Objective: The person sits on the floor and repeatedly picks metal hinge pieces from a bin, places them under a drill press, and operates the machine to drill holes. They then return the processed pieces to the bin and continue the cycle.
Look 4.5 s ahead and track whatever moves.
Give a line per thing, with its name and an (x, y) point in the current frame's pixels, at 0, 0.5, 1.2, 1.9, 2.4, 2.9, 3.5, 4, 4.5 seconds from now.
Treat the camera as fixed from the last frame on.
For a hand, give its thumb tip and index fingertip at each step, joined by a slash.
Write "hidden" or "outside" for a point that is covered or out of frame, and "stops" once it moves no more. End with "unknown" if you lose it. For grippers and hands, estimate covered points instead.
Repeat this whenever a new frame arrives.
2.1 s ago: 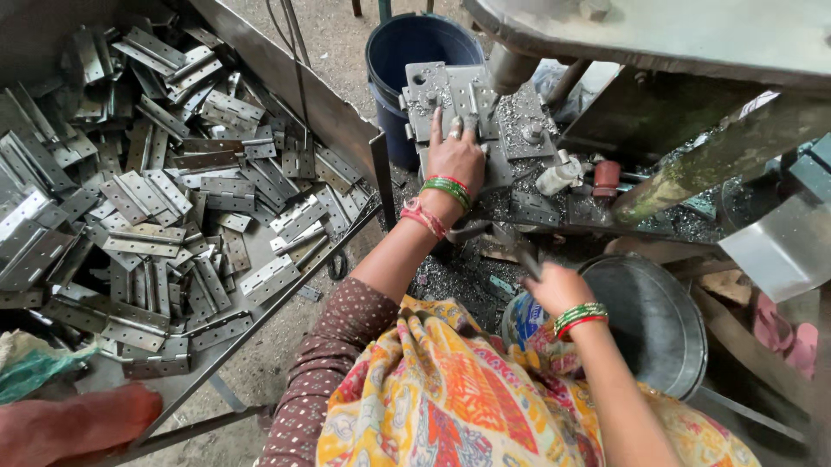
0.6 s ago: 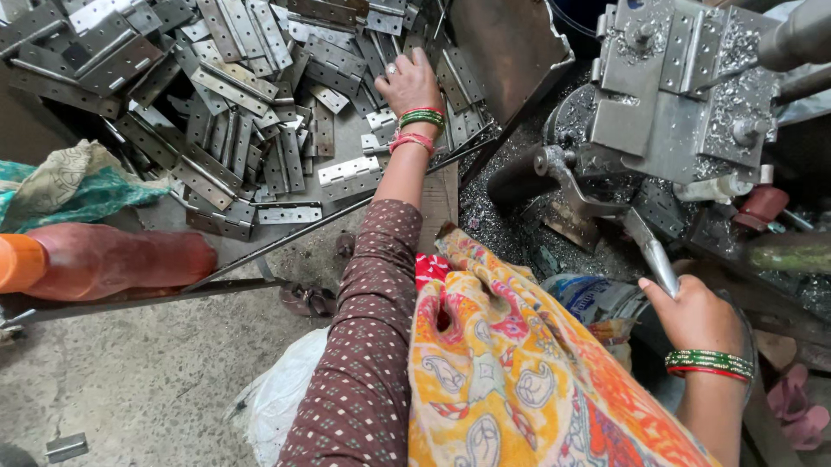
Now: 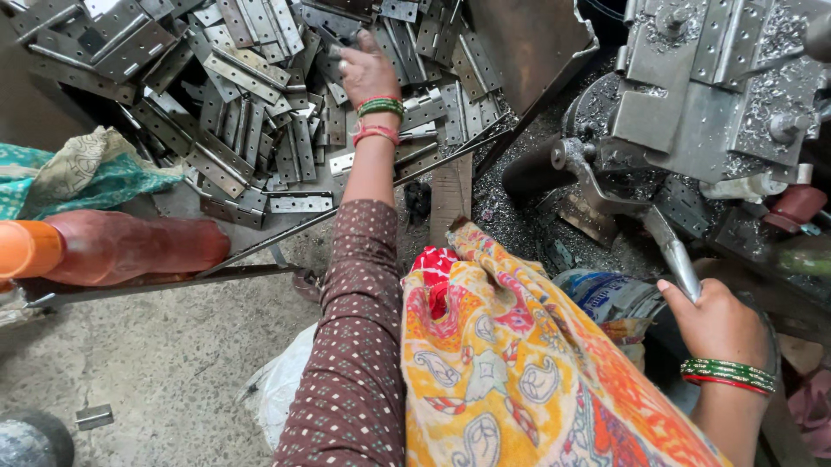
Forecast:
metal lever handle: (666, 240) (674, 250) (681, 260) (661, 259) (666, 257) (659, 267) (667, 253) (669, 261) (685, 262)
steel hinge with holes: (730, 42) (730, 42) (730, 42) (732, 28) (743, 0) hidden hidden hidden hidden
steel hinge with holes: hidden (491, 74) (700, 138) (697, 105) (704, 80) (709, 66) (709, 43) (729, 43) (703, 199)
left hand: (363, 44)/(336, 40) (458, 104)/(471, 64) (713, 201)/(697, 174) (705, 156)/(688, 137) (723, 129)/(692, 119) (707, 125)/(685, 120) (715, 108)/(687, 102) (731, 113)/(701, 109) (740, 225)/(745, 216)
right hand: (663, 285)/(696, 306) (669, 288)/(698, 310) (675, 300)/(693, 307) (657, 295)/(669, 305) (662, 294)/(673, 305) (653, 299)/(663, 312) (661, 289)/(677, 299) (660, 296)/(674, 307) (677, 294)/(693, 305)

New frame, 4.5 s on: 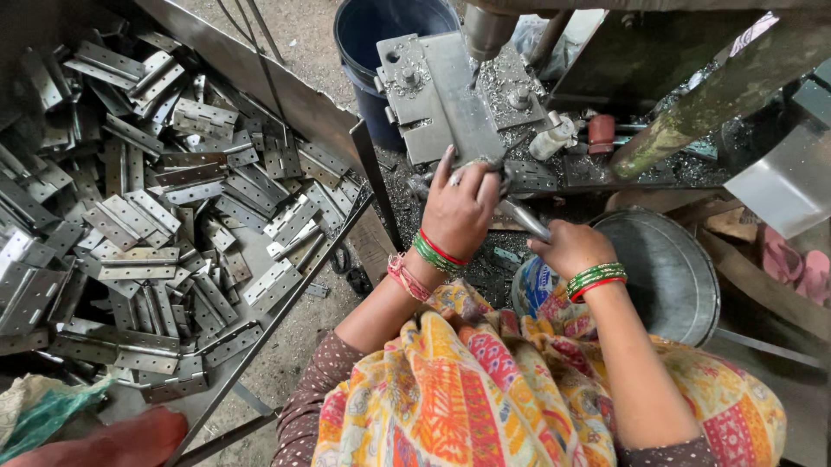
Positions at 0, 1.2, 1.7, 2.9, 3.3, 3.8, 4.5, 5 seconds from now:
metal lever handle: (523, 218) (510, 239) (509, 240) (520, 221) stops
steel hinge with holes: (483, 175) (467, 124) (453, 105) (450, 48) (450, 69) stops
steel hinge with holes: hidden hidden hidden hidden hidden hidden (240, 237) (349, 155)
left hand: (490, 186)/(491, 178) (477, 146)/(456, 125) (469, 131)/(450, 119) (459, 116)/(458, 113) (272, 202)/(247, 196) (258, 209)/(237, 210) (242, 237)/(217, 232) (318, 169)/(290, 137)
right hand: (531, 245)/(552, 245) (520, 260)/(539, 263) (516, 260)/(537, 264) (525, 256)/(551, 261) (537, 250)/(568, 251) (536, 250)/(569, 252) (537, 252)/(571, 255) (535, 248)/(566, 250)

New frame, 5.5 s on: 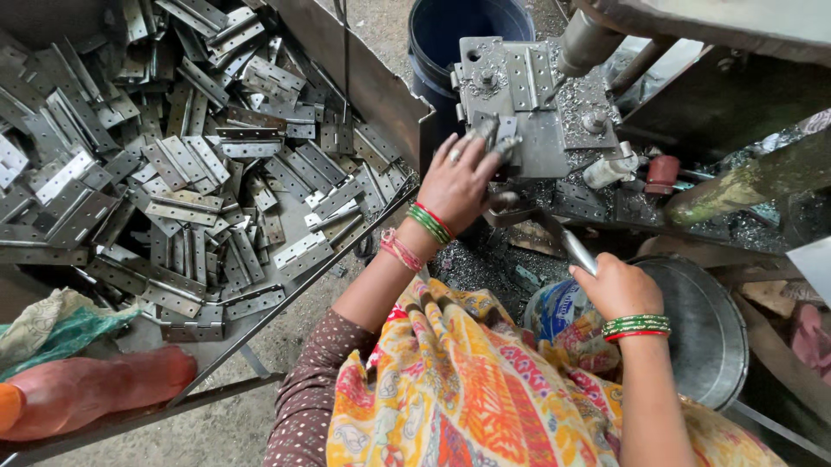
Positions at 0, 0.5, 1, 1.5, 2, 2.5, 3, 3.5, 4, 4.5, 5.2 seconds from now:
steel hinge with holes: (531, 80) (531, 80) (531, 80) (531, 80) (531, 80) (523, 64) (519, 63) (523, 43) hidden hidden hidden
steel hinge with holes: (493, 136) (524, 133) (537, 157) (535, 125) (532, 127) (532, 124) (528, 122) (528, 96) (525, 85) (517, 80) (531, 108)
left hand: (495, 184)/(499, 143) (521, 187)/(535, 163) (551, 202)/(531, 173) (539, 166)/(525, 143) (541, 163)/(521, 143) (542, 155)/(521, 139) (538, 145)/(518, 120) (535, 133)/(516, 124) (527, 137)/(513, 133) (524, 124)/(511, 125) (545, 164)/(524, 165)
right hand: (575, 268)/(601, 277) (573, 269)/(599, 278) (574, 272)/(594, 271) (574, 265)/(589, 265) (576, 260)/(591, 257) (564, 274)/(578, 279) (571, 268)/(586, 270) (570, 271)/(588, 273) (568, 271)/(588, 275) (564, 274)/(578, 277) (573, 271)/(594, 273)

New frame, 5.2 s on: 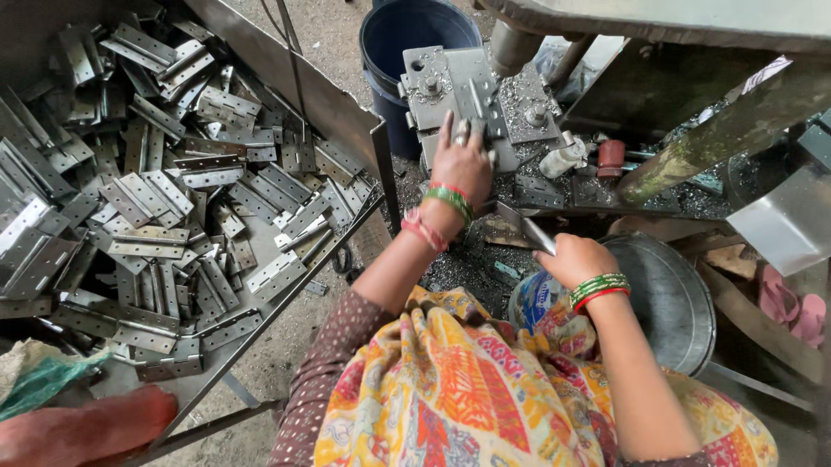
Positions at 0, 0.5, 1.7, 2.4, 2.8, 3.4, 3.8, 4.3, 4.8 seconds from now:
metal lever handle: (530, 230) (535, 239) (526, 229) (522, 229) (521, 236) (523, 228) (521, 238) stops
steel hinge with holes: (476, 108) (528, 202) (478, 126) (473, 112) (473, 112) (472, 101) (470, 94) (468, 89) (464, 75)
left hand: (496, 159)/(478, 162) (506, 188)/(501, 170) (489, 158)/(476, 137) (482, 142)/(471, 141) (482, 145)/(471, 143) (478, 135)/(468, 130) (472, 130)/(466, 126) (482, 129)/(467, 127) (468, 131)/(467, 136)
right hand: (537, 258)/(558, 258) (532, 255)/(551, 258) (535, 256)/(553, 256) (534, 260)/(547, 262) (533, 262)/(547, 266) (534, 259)/(552, 260) (528, 261)/(547, 263) (522, 266)/(539, 269) (525, 271)/(549, 279)

